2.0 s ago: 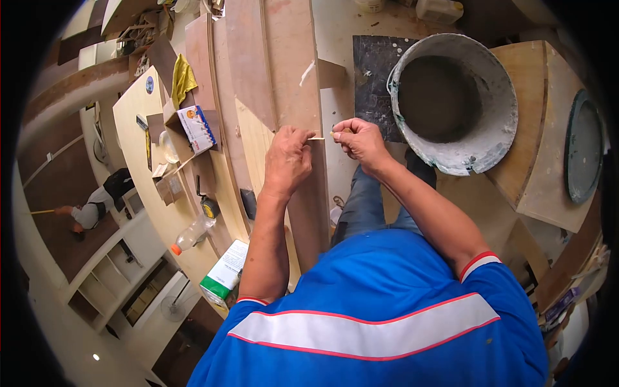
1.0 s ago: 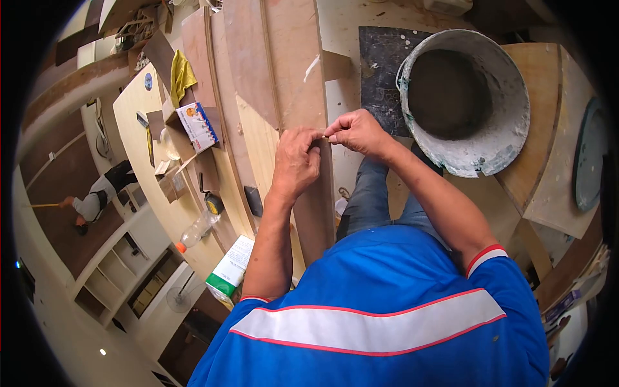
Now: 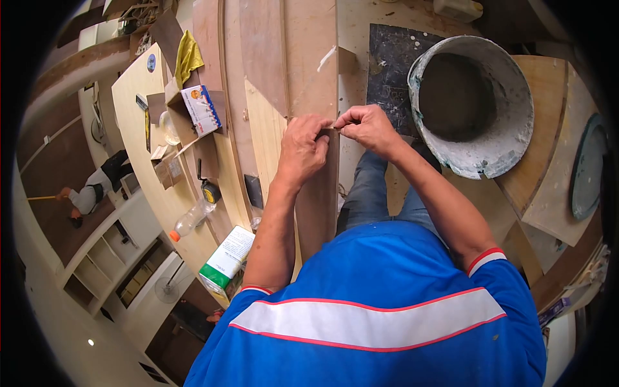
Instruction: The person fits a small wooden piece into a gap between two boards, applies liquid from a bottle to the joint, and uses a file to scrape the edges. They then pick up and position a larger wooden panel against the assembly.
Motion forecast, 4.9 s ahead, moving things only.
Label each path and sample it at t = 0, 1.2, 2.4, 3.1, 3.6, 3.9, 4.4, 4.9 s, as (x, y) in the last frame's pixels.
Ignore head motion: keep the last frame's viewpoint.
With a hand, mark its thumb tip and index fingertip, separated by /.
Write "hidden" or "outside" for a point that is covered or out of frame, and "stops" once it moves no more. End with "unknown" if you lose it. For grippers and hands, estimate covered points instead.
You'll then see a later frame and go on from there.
small wooden sliver: (332, 128) (336, 127) (365, 159) (332, 189) (305, 215) (287, 219) (261, 224) (271, 227)
left hand: (323, 138)/(329, 123) (324, 137)/(328, 124) (359, 164)/(361, 165) (348, 210)/(352, 203) (302, 216)/(305, 211) (288, 218)/(294, 216) (261, 226)/(269, 218) (268, 225)/(278, 220)
right hand: (341, 130)/(337, 127) (342, 132)/(342, 129) (369, 161)/(370, 160) (360, 203)/(361, 203) (313, 225)/(312, 227) (292, 237)/(289, 243) (264, 228)/(257, 232) (271, 231)/(266, 235)

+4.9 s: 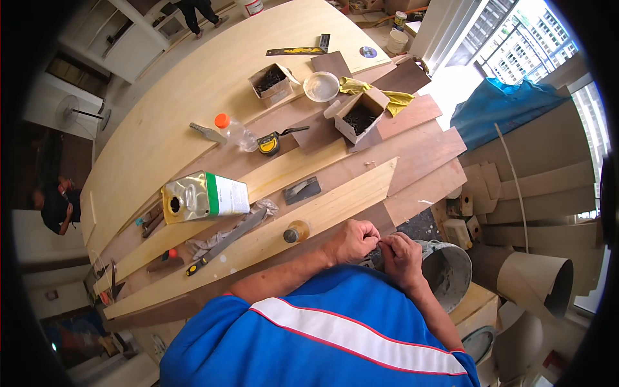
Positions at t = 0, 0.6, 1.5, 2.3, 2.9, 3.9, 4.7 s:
small wooden sliver: (379, 241) (387, 239) (397, 237) (408, 255) (406, 258) (407, 252) (337, 246)
left hand: (375, 238)/(376, 240) (370, 242)/(370, 244) (395, 235)/(395, 235) (402, 257)/(413, 254) (402, 260)/(405, 256) (399, 263)/(410, 257) (297, 245)/(285, 223)
right hand: (383, 244)/(384, 243) (415, 89)/(416, 84) (396, 242)/(394, 241) (409, 256)/(403, 255) (406, 261)/(407, 261) (406, 255)/(401, 253) (341, 247)/(343, 247)

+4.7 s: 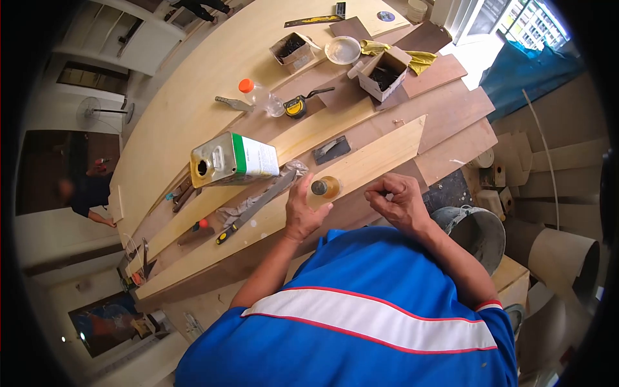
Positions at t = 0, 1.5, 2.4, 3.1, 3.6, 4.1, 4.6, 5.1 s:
bottle of amber liquid with black cap: (326, 188) (422, 144) (420, 76) (421, 78) (421, 83) (496, 147) (515, 281) (519, 274)
small wooden sliver: (366, 193) (444, 233) (443, 241) (443, 244) (440, 247) hidden hidden hidden
left hand: (326, 201)/(313, 177) (427, 153)/(430, 148) (429, 85)/(428, 82) (426, 86)/(424, 85) (423, 88)/(425, 87) (487, 154)/(509, 146) (513, 286)/(516, 287) (508, 290)/(511, 286)
right hand: (370, 194)/(372, 195) (446, 235)/(443, 234) (445, 242)/(442, 242) (444, 246)/(441, 247) (442, 249)/(439, 249) (444, 251)/(440, 249) (460, 279)/(456, 276) (458, 285)/(455, 283)

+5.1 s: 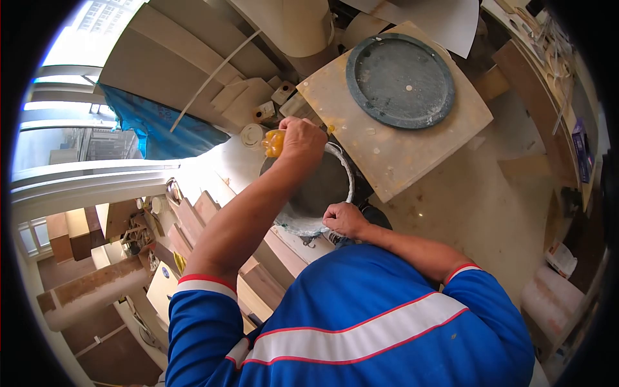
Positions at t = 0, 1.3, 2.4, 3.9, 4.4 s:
bottle of amber liquid with black cap: (280, 142) (248, 308) (236, 332) (234, 320) (235, 321)
left hand: (307, 144)/(304, 138) (258, 304)/(246, 306) (239, 323)/(235, 332) (232, 316)/(230, 320) (233, 316)/(231, 321)
right hand: (324, 222)/(326, 221) (332, 122)/(332, 121) (307, 180)/(316, 179) (332, 123)/(330, 122) (339, 120)/(332, 110)

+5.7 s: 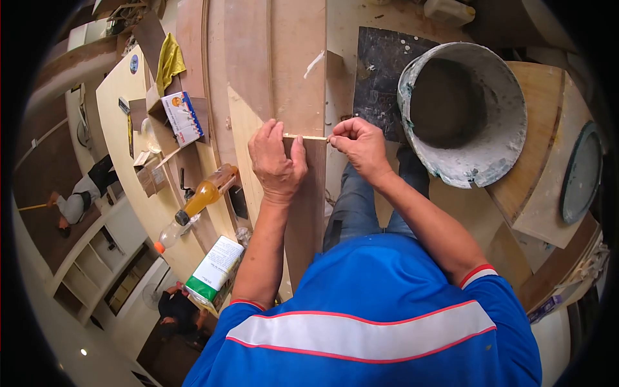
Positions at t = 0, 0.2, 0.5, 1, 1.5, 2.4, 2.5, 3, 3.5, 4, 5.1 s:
left hand: (296, 138)/(281, 122) (280, 109)/(263, 92) (276, 97)/(260, 81) stops

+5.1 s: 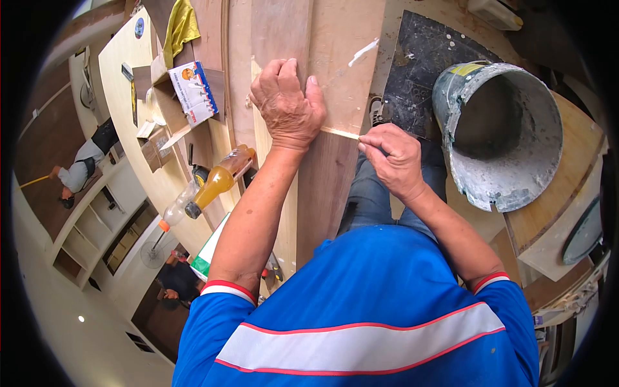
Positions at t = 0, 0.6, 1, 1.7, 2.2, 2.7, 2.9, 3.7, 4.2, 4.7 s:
left hand: (311, 83)/(296, 60) (311, 83)/(297, 60) (312, 81)/(296, 59) (311, 83)/(295, 60) (311, 84)/(294, 59) (312, 85)/(294, 60) (312, 84)/(294, 60) (328, 130)/(322, 111) (348, 143)/(356, 135) (348, 142)/(354, 139)
right hand: (366, 146)/(364, 141) (375, 129)/(370, 134) (363, 134)/(343, 152) (363, 135)/(343, 149) (359, 136)/(345, 149) (359, 137)/(350, 147) (360, 134)/(352, 147) (361, 150)/(364, 143) stops

